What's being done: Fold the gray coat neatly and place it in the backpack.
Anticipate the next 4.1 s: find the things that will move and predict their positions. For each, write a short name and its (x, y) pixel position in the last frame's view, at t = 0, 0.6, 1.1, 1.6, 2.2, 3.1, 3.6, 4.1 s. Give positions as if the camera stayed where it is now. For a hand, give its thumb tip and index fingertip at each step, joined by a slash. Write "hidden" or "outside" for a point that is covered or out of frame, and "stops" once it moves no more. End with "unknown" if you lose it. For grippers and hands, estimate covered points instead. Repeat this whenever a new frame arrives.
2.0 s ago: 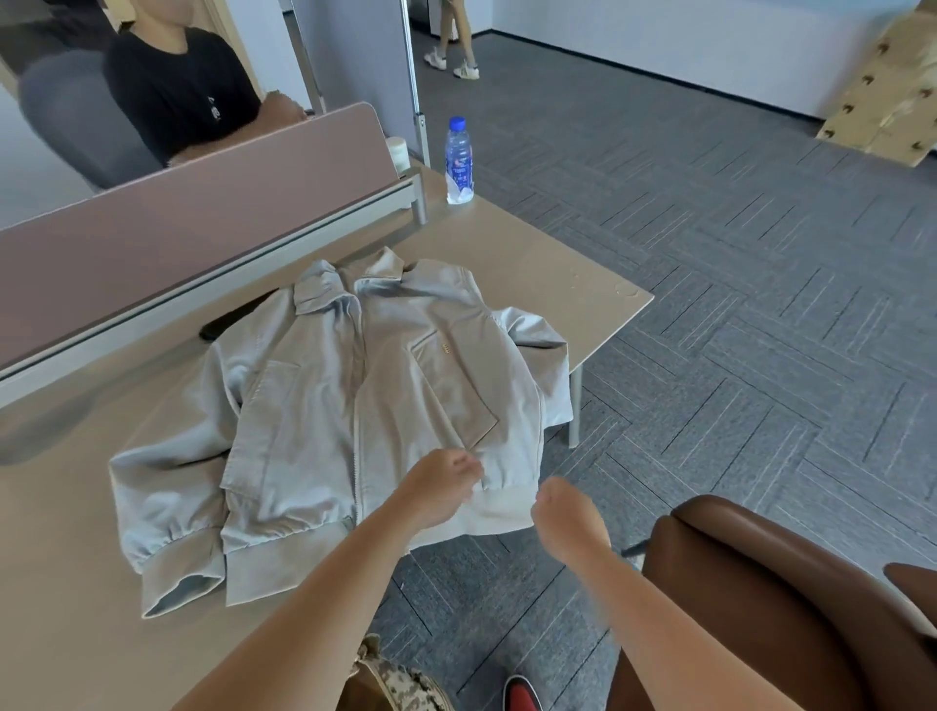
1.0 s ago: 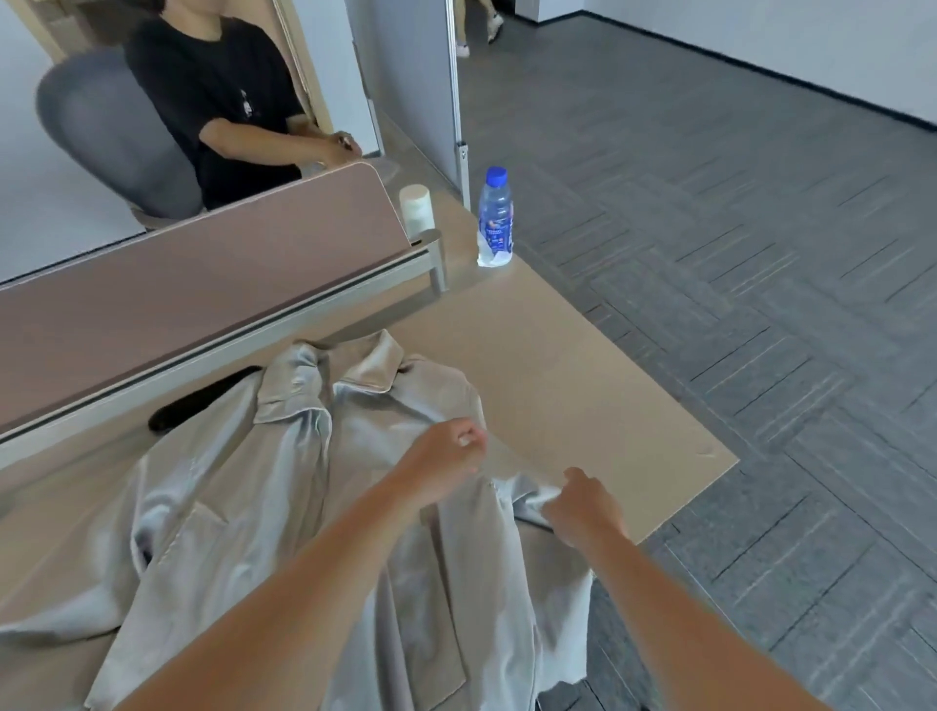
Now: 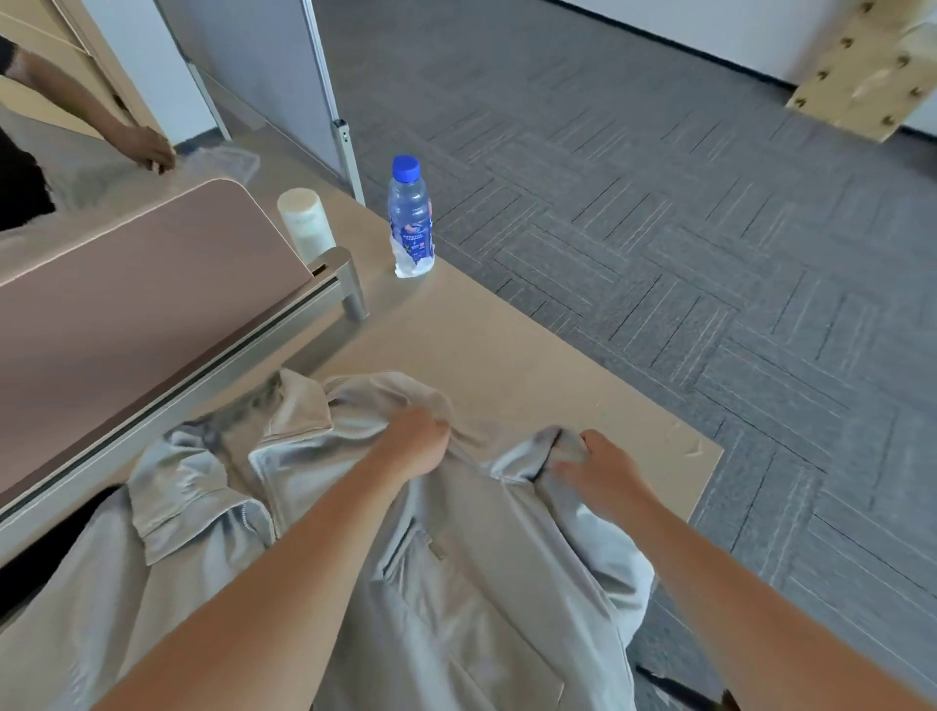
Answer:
light gray jacket: (337, 616) (332, 601) (336, 627) (349, 694) (331, 686) outside outside outside
left hand: (442, 418)/(434, 433) (520, 449)/(526, 462) (532, 483)/(545, 485) (588, 541)/(589, 559) (554, 604)/(541, 631) (498, 702)/(486, 704) (462, 701)/(465, 694) (470, 641)/(469, 633)
right hand: (562, 462)/(576, 463) (581, 521)/(586, 515) (689, 525)/(694, 538) (660, 659)/(643, 632) outside/(622, 656) (613, 710)/(630, 663) outside (602, 674)/(606, 644)

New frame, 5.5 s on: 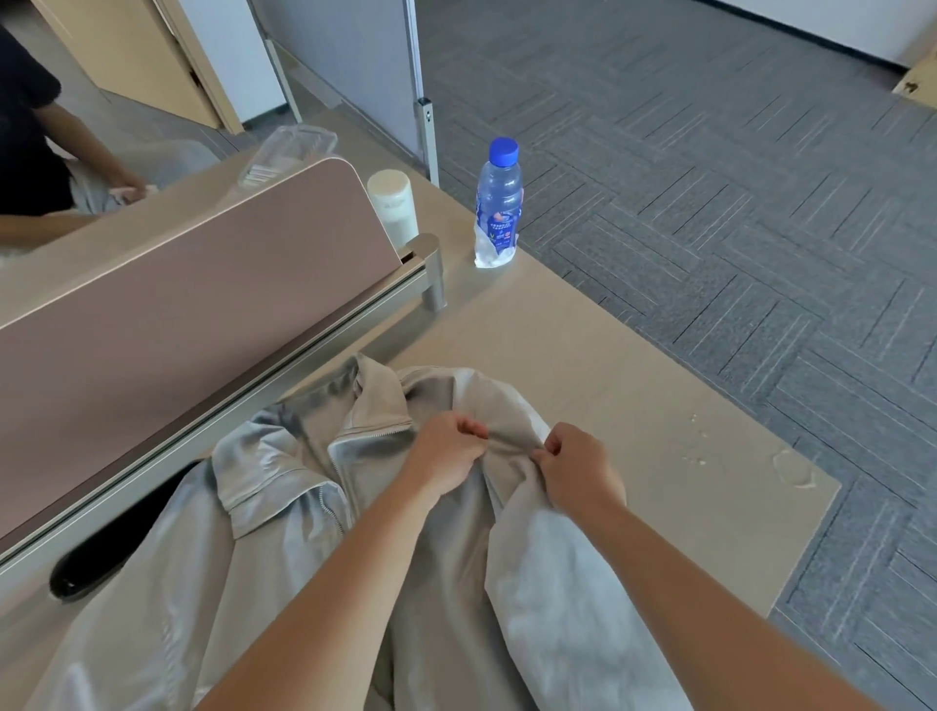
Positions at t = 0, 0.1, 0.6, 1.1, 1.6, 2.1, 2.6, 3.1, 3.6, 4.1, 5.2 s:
light gray jacket: (388, 586) (383, 589) (378, 592) (375, 599) (378, 601) (392, 628) (392, 628) (392, 628) (392, 628) (349, 630) (447, 671)
left hand: (474, 447)/(484, 440) (468, 462)/(469, 438) (525, 486)/(518, 495) (484, 477)/(498, 477) (498, 481)/(507, 490) (488, 476)/(502, 475) outside outside outside outside outside
right hand: (543, 445)/(550, 458) (537, 453)/(544, 467) (545, 438)/(545, 458) (527, 460)/(562, 481) (523, 546)/(516, 554) (547, 490)/(538, 496) (417, 542)/(411, 549) outside outside outside outside

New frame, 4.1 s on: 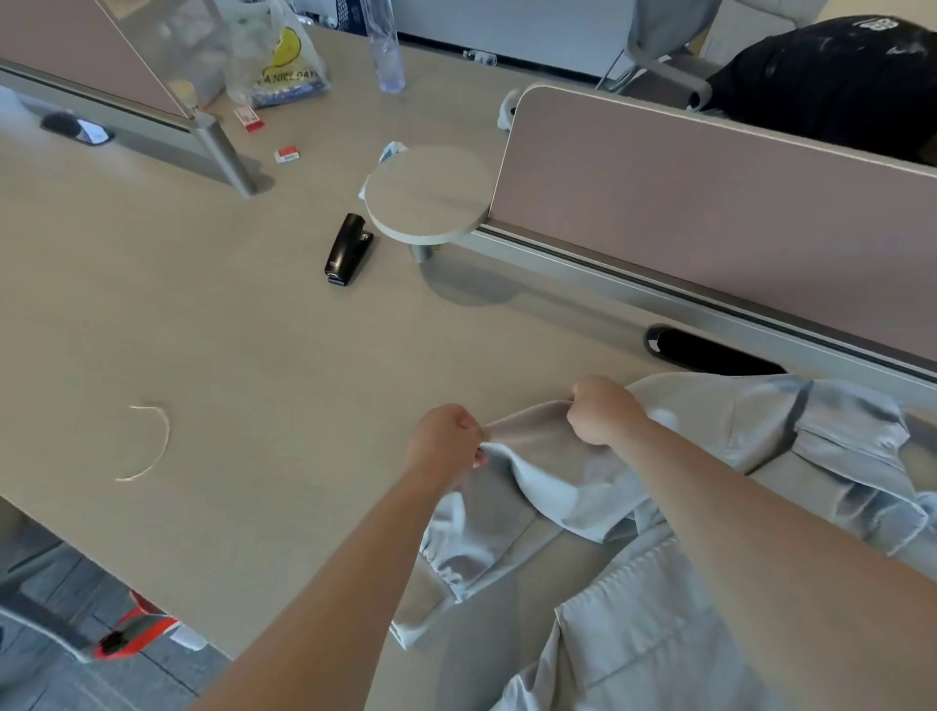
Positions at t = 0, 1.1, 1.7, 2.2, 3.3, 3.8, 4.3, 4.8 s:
light gray jacket: (725, 579) outside outside outside (883, 710) (931, 688) outside (923, 657)
left hand: (471, 436)/(475, 441) outside (643, 708)/outside outside (691, 572)/(698, 569) (856, 478)/(864, 469) (845, 472)/(860, 482) (862, 492)/(877, 496)
right hand: (587, 411)/(575, 413) (834, 681)/(845, 710) (873, 657)/(915, 691) (877, 689)/(853, 687) (884, 587)/(862, 572) (930, 493)/(900, 494) outside (930, 507)/(899, 491)

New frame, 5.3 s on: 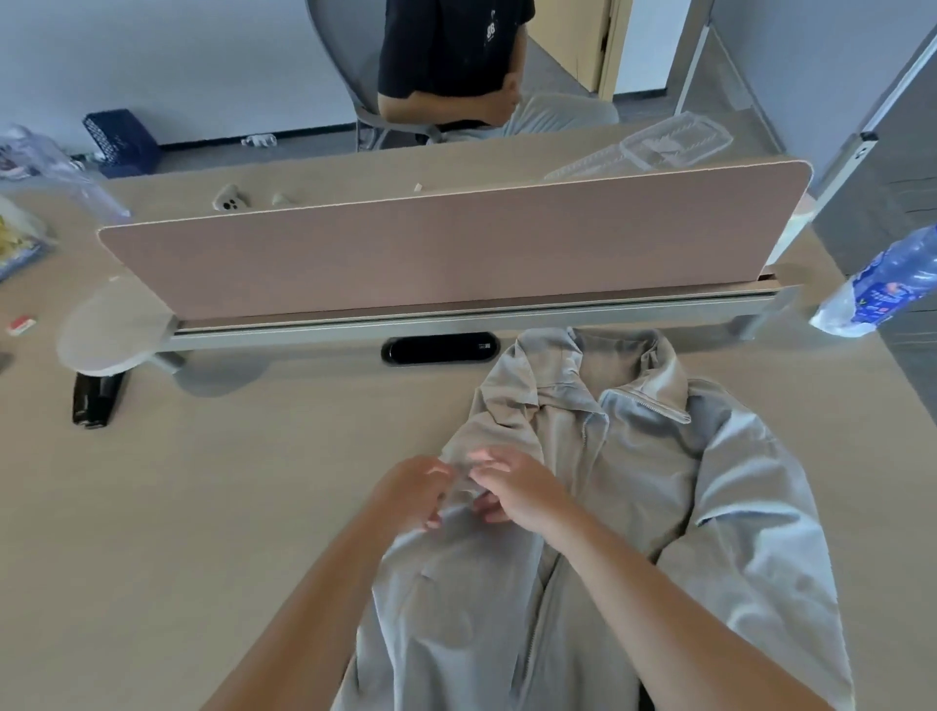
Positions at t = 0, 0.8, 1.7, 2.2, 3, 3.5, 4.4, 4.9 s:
light gray jacket: (593, 550) (580, 626) outside outside outside outside outside (409, 684)
left hand: (443, 486)/(453, 487) (373, 686)/(393, 695) outside outside outside outside outside outside
right hand: (477, 470)/(469, 456) (406, 640)/(412, 605) outside outside outside outside outside (369, 638)/(368, 607)

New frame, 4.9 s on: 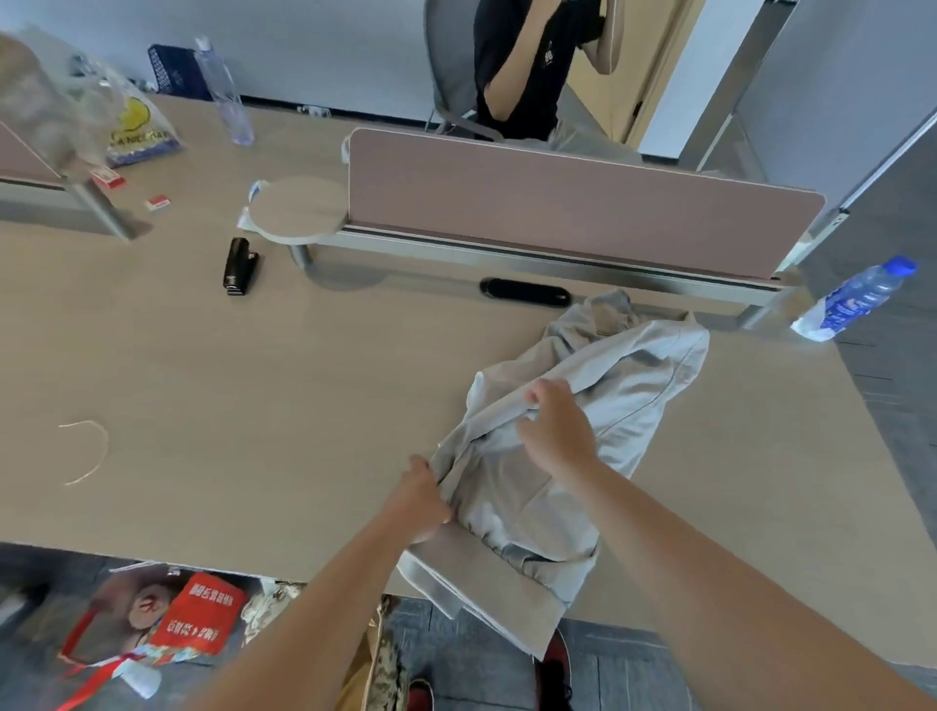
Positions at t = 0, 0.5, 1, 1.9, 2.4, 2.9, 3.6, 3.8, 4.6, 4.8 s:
light gray jacket: (549, 454) (584, 443) (557, 434) (511, 439) (492, 440) (502, 439) (542, 430) (544, 426) (526, 419) (512, 408)
left hand: (440, 508)/(426, 481) (439, 501)/(453, 490) (378, 479)/(382, 479) (381, 409)/(385, 413) (440, 384)/(446, 387) (614, 417)/(612, 399) (582, 415)/(569, 390) (577, 400)/(551, 365) (543, 355)/(542, 362) (519, 336)/(527, 340)
right hand: (531, 418)/(528, 403) (524, 404)/(538, 412) (459, 413)/(490, 412) (432, 399)/(450, 406) (492, 375)/(478, 368) (655, 435)/(637, 390) (662, 375)/(677, 378) (662, 366)/(676, 368) (639, 325)/(652, 323) (624, 314)/(613, 319)

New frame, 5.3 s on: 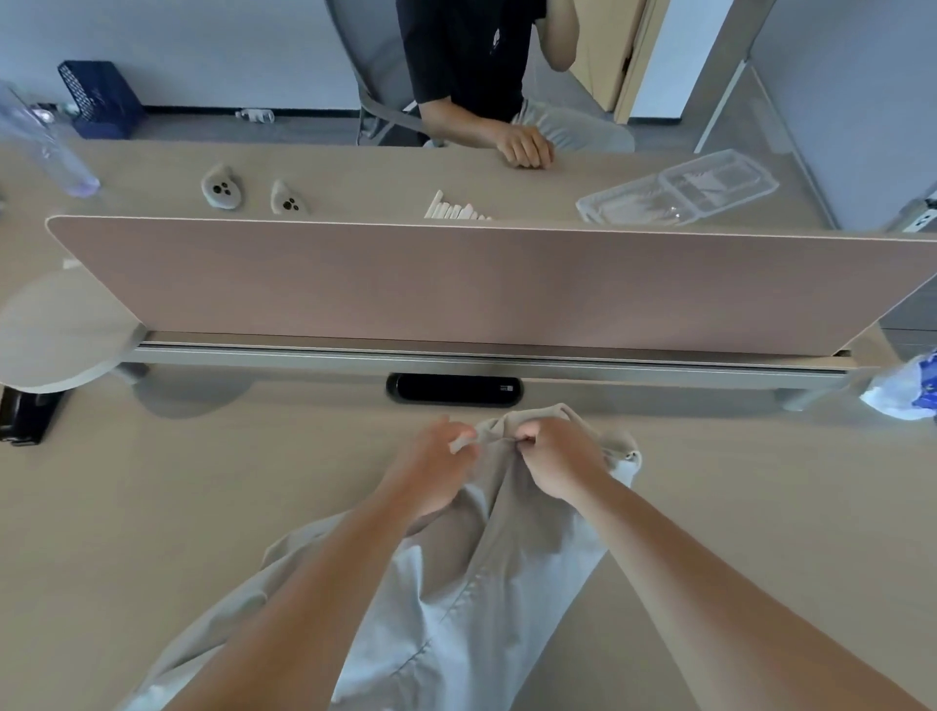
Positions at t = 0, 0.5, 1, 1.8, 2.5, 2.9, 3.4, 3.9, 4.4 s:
light gray jacket: (417, 601) (419, 601) (436, 601) (417, 571) (480, 642) (478, 655) (459, 656) outside outside
left hand: (465, 444)/(478, 455) (465, 438)/(452, 458) (502, 438)/(499, 444) (478, 425)/(484, 435) (603, 504)/(615, 503) (599, 530)/(630, 510) (607, 516)/(645, 516) (433, 624)/(453, 613) (398, 599)/(417, 595)
right hand: (529, 439)/(520, 461) (539, 421)/(517, 406) (589, 425)/(598, 450) (552, 417)/(540, 421) (657, 507)/(651, 519) (668, 512)/(659, 526) (655, 513)/(659, 539) (555, 612)/(552, 626) (488, 652)/(500, 687)

